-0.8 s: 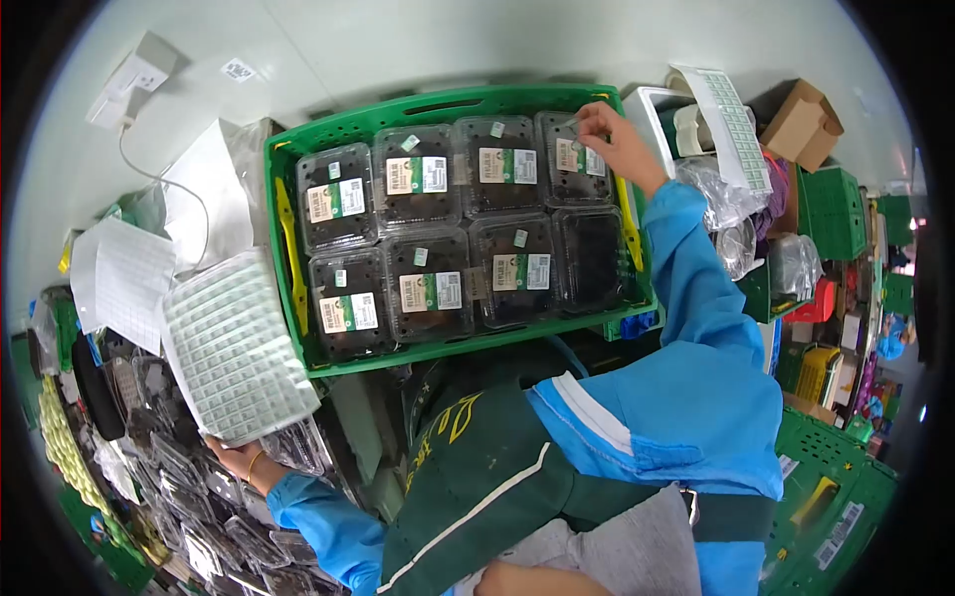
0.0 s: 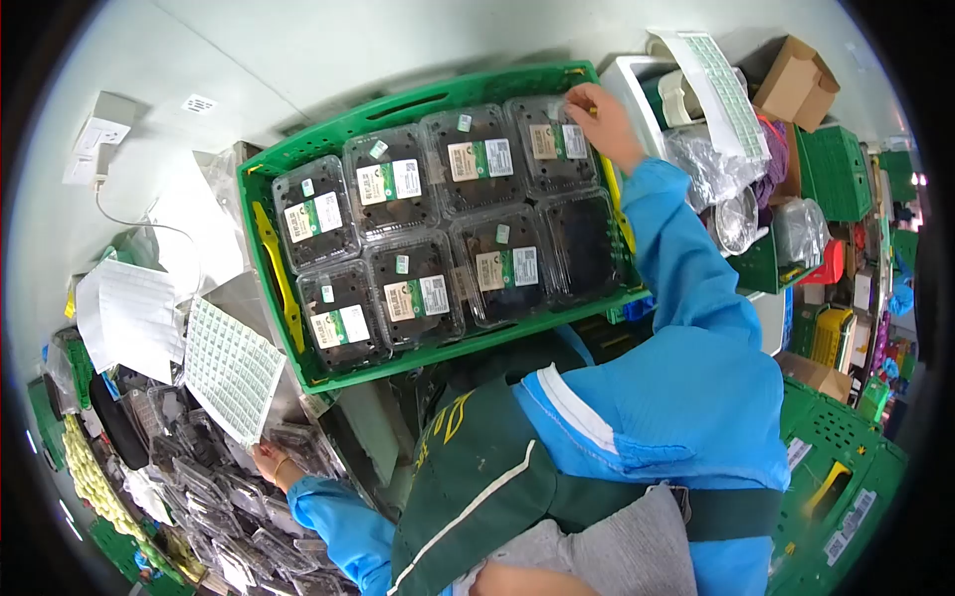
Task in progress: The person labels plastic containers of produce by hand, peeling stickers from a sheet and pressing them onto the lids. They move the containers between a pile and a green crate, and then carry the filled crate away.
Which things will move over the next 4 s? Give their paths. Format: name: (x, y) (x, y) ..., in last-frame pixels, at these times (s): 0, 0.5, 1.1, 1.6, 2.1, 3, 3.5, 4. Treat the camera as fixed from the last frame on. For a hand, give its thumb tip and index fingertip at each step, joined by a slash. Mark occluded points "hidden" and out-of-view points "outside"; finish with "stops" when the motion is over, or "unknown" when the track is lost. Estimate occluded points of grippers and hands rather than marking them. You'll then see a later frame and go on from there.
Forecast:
sheet of small green stickers: (231, 370) (224, 351) (225, 333) stops
white and green product label: hidden hidden hidden (337, 390) (331, 417) (345, 416) (609, 252) (595, 244)
small green sticker: (564, 112) (581, 216) hidden hidden hidden (585, 201) stops
label backing strip: hidden hidden (301, 410) (348, 398) (353, 419) (329, 400) (329, 393) (329, 392)
left hand: (250, 446)/(251, 440) (232, 422)/(230, 425) (291, 438)/(289, 431) (318, 401)/(318, 387) (313, 418)/(314, 401) (321, 399)/(330, 384) (320, 405)/(328, 405) (352, 408)/(357, 400)
right hand: (569, 108)/(570, 99) (584, 217)/(587, 211) (499, 225)/(495, 219) (358, 424)/(349, 420) (335, 417)/(309, 410) (359, 430)/(357, 425) (592, 238)/(581, 208) (598, 224)/(598, 197)

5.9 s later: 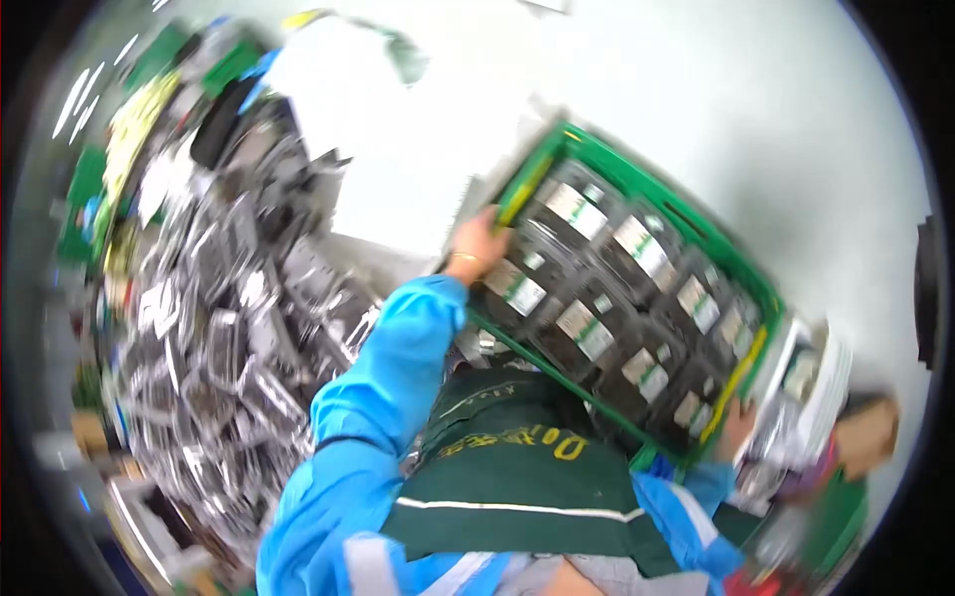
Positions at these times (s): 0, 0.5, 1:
green crate of produce containers: (627, 298) (618, 295) (443, 420)
left hand: (506, 233)/(491, 206) (490, 226)/(482, 201) outside/(196, 541)
right hand: (737, 394)/(745, 388) (754, 390)/(765, 384) (726, 533)/(758, 478)

